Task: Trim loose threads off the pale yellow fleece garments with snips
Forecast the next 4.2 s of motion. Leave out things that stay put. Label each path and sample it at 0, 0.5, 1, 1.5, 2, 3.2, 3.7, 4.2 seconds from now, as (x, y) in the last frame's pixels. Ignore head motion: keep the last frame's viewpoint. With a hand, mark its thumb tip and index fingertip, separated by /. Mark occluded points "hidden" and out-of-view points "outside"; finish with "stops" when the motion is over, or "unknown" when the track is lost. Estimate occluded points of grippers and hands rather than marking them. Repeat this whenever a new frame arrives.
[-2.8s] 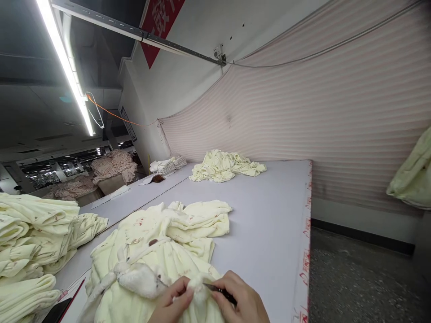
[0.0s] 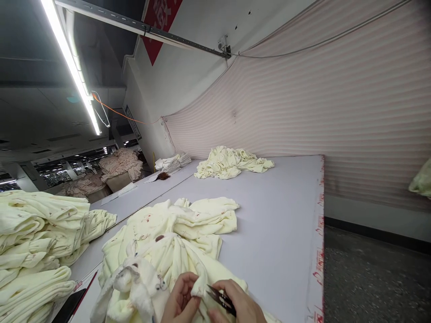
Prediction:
black thread snips: hidden (221, 294) (214, 301) (245, 282) (245, 289) (228, 280) (224, 294) (227, 295)

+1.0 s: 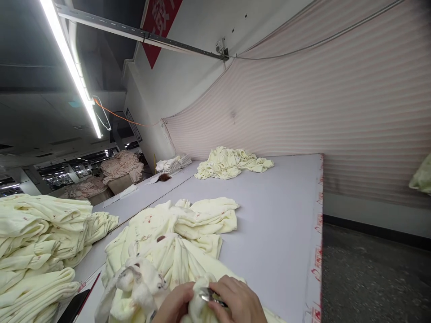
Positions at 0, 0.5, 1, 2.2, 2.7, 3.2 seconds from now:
black thread snips: (214, 298) (244, 280) (244, 287) (228, 278) (223, 291) (227, 292)
right hand: (213, 298)/(209, 291) (243, 279)/(242, 284) (237, 285)/(238, 292) (231, 284)/(226, 283) (217, 294)/(211, 289) (220, 295)/(217, 284)

